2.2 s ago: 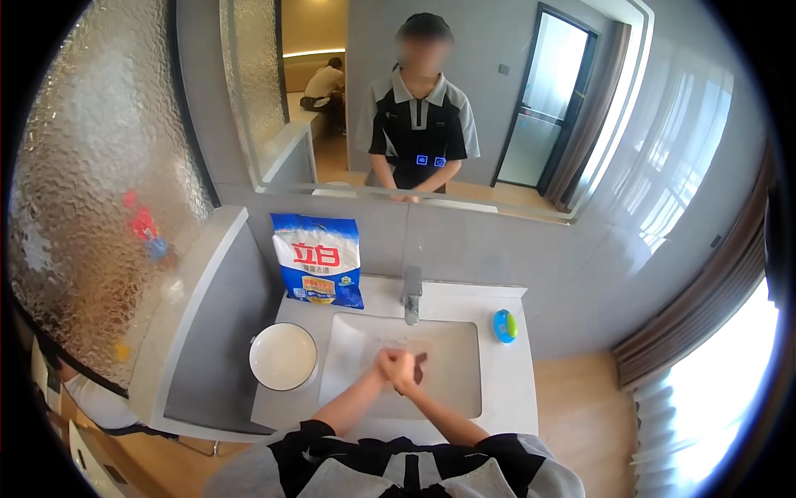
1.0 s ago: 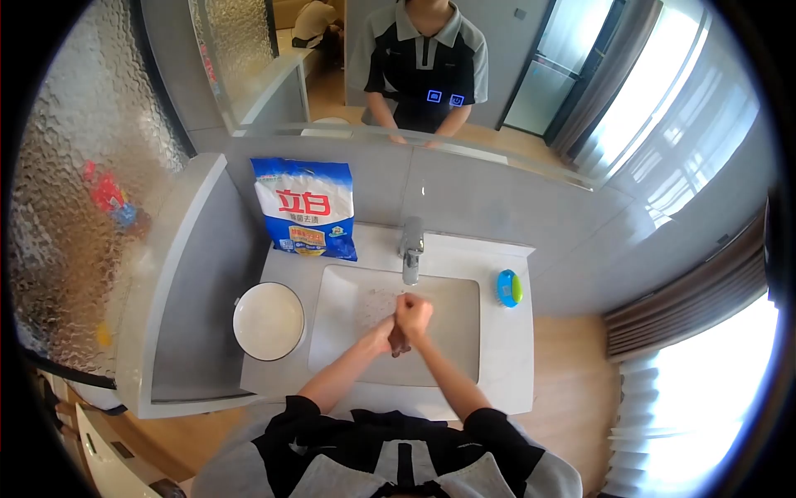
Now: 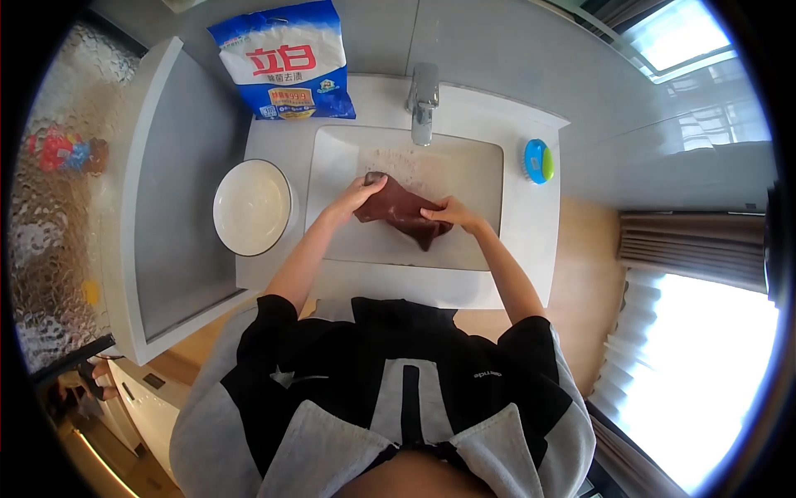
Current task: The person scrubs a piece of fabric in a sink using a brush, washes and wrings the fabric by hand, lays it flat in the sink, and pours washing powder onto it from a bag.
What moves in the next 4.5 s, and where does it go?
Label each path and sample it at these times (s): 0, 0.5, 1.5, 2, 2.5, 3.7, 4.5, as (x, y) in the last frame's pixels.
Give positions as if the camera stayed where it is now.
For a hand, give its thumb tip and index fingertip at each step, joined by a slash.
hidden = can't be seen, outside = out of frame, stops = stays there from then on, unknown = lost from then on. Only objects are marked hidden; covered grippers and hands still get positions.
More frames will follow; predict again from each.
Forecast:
dark brown cloth: (402, 209) (408, 210) (412, 213) (400, 192) (411, 208) (401, 195) (412, 187)
left hand: (387, 178)/(389, 184) (398, 186)/(407, 195) (416, 187)/(421, 197) (411, 182)/(418, 189) (406, 171)/(412, 183) (392, 168)/(408, 175) (409, 171)/(422, 182)
right hand: (423, 213)/(429, 219) (389, 192)/(392, 195) (396, 186)/(394, 187) (390, 185)/(391, 187) (431, 192)/(420, 189) (402, 170)/(403, 185) (400, 181)/(403, 196)

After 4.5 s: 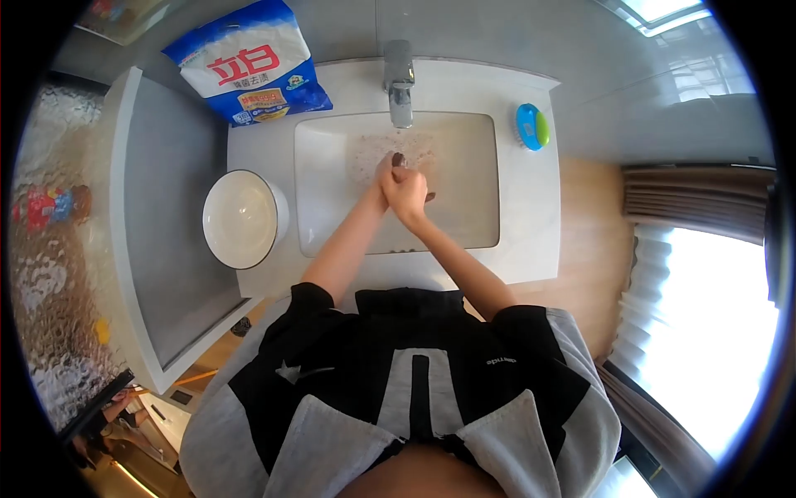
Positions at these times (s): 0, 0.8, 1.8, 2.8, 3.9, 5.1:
dark brown cloth: (400, 172) (405, 195) (400, 196) (397, 178) (410, 179) (395, 210)
left hand: (395, 155)/(411, 165) (402, 164)/(414, 172) (392, 168)/(400, 175) (398, 162)/(405, 174) (386, 169)/(388, 183) (398, 178)/(405, 188)
right hand: (386, 168)/(392, 183) (410, 150)/(413, 159) (403, 149)/(406, 151) (386, 160)/(388, 166) (443, 138)/(434, 147) (395, 169)/(400, 175)

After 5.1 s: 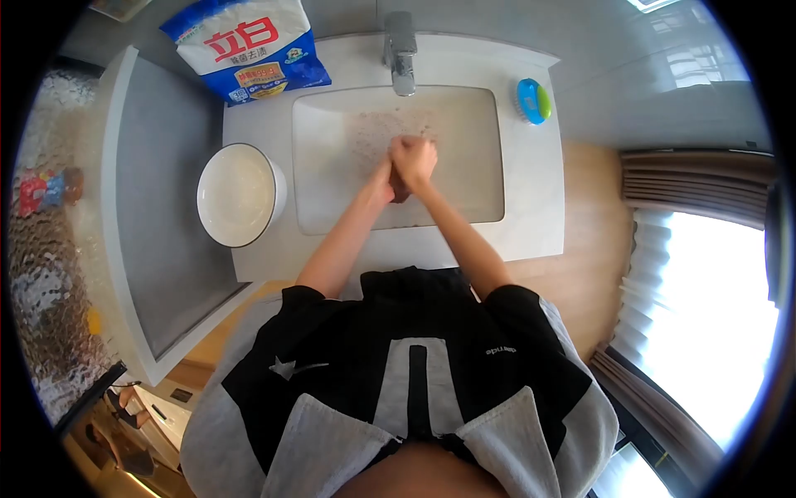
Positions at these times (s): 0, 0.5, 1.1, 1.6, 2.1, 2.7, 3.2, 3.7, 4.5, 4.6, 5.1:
dark brown cloth: (398, 183) (408, 172) (420, 163) (397, 163) (384, 152) (397, 162) (407, 152) (400, 163) (397, 146) stops
left hand: (400, 150)/(408, 159) (404, 146)/(418, 147) (386, 187)/(383, 178) (367, 136)/(386, 142) (385, 144)/(397, 153) (390, 129)/(404, 141) (373, 126)/(368, 126) (349, 177)/(342, 168) (386, 153)/(384, 136) (391, 150)/(388, 132) (388, 134)/(383, 133)
right hand: (398, 140)/(402, 147) (394, 148)/(399, 154) (455, 125)/(448, 133) (400, 129)/(406, 145) (362, 160)/(371, 169) (410, 125)/(420, 140) (451, 149)/(457, 141) (446, 177)/(449, 172) (410, 149)/(409, 132) (403, 147)/(403, 130) (398, 138)/(399, 139)

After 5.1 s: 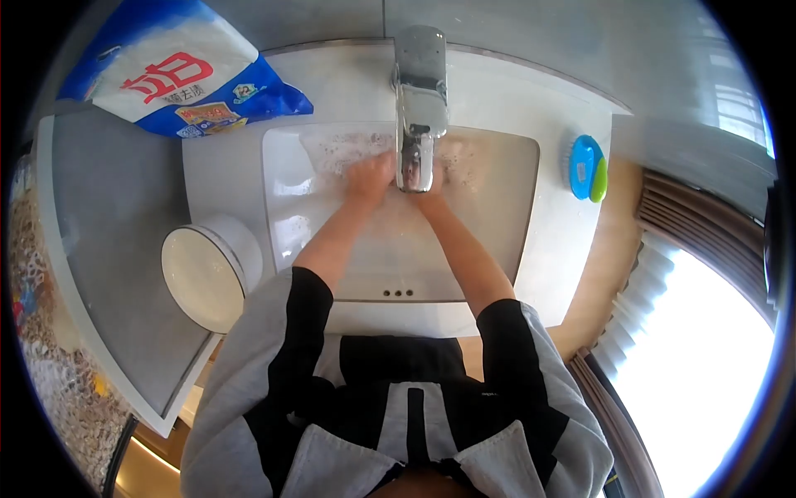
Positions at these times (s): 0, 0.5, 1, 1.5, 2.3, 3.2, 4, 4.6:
dark brown cloth: (404, 190) (409, 187) (407, 182) (405, 178) (399, 219) (412, 210) (397, 207) (396, 234)
left hand: (391, 166)/(384, 163) (377, 194)/(376, 179) (388, 154)/(388, 150) (397, 183)/(390, 174) (357, 191)/(381, 196) (388, 215)/(384, 197) (385, 166)/(382, 159) (391, 228)/(380, 228)
right hand: (404, 168)/(404, 168) (423, 196)/(438, 174) (395, 165)/(396, 158) (406, 189)/(415, 173) (433, 202)/(421, 204) (446, 179)/(441, 189) (402, 165)/(410, 145) (412, 226)/(422, 221)

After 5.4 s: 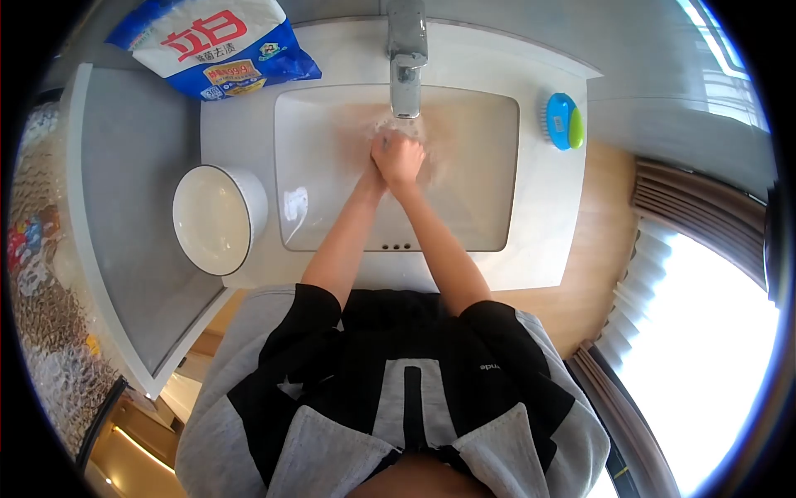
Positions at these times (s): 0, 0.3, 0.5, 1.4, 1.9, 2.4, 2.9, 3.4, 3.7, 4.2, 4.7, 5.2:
dark brown cloth: (383, 147) (390, 155) (389, 153) (404, 167) (396, 184) (390, 194) (398, 211) (399, 228) (410, 194) (404, 203) (425, 155) (412, 179)
left hand: (388, 129)/(398, 141) (385, 133)/(399, 137) (373, 136)/(386, 142) (387, 152)/(391, 159) (344, 179)/(345, 175) (302, 158)/(310, 149) (384, 187)/(395, 181) (398, 217)/(401, 192) (389, 181)/(377, 172) (397, 208)/(394, 157) (425, 202)/(424, 195) (377, 146)/(437, 175)
right hand: (384, 137)/(387, 144) (399, 119)/(407, 124) (409, 131)/(410, 139) (428, 140)/(431, 148) (453, 179)/(447, 168) (481, 185)/(486, 185) (415, 200)/(417, 186) (429, 207)/(420, 194) (463, 173)/(455, 163) (434, 189)/(430, 168) (484, 91)/(479, 64) (447, 134)/(428, 114)

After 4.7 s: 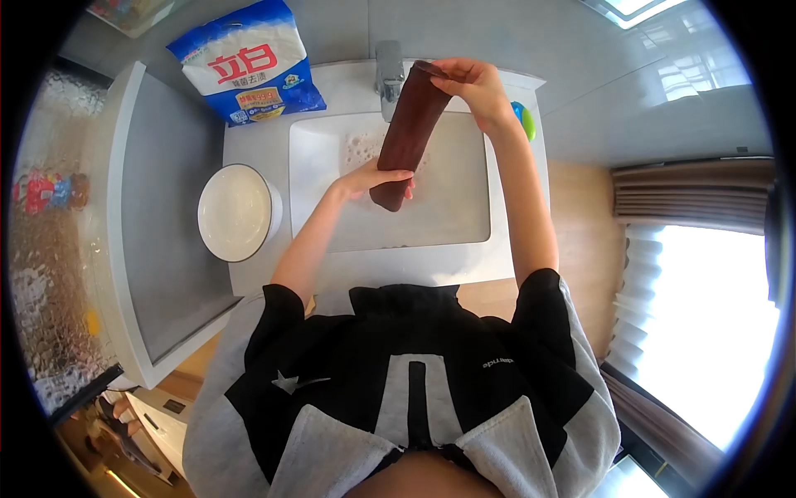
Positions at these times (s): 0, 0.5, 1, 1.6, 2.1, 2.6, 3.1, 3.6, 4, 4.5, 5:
dark brown cloth: (408, 134) (401, 159) (387, 192) (399, 194) (410, 196) (386, 177) (397, 197) (399, 208) (401, 204) (377, 189) (388, 195)
left hand: (412, 176)/(412, 178) (374, 144)/(420, 164) (393, 180)/(401, 183) (405, 215)/(399, 216) (403, 209)/(402, 202) (389, 168)/(400, 187) (398, 200)/(404, 207) (402, 218)/(401, 220) (396, 214)/(392, 210) (380, 167)/(388, 188) (394, 206)/(379, 210)
right hand: (437, 81)/(433, 67) (421, 117)/(407, 104) (414, 187)/(397, 182) (397, 161)/(401, 168) (409, 178)/(413, 184) (431, 146)/(398, 149) (411, 147)/(411, 165) (402, 176)/(402, 178) (411, 177)/(410, 181) (402, 172)/(413, 150) (409, 189)/(406, 186)

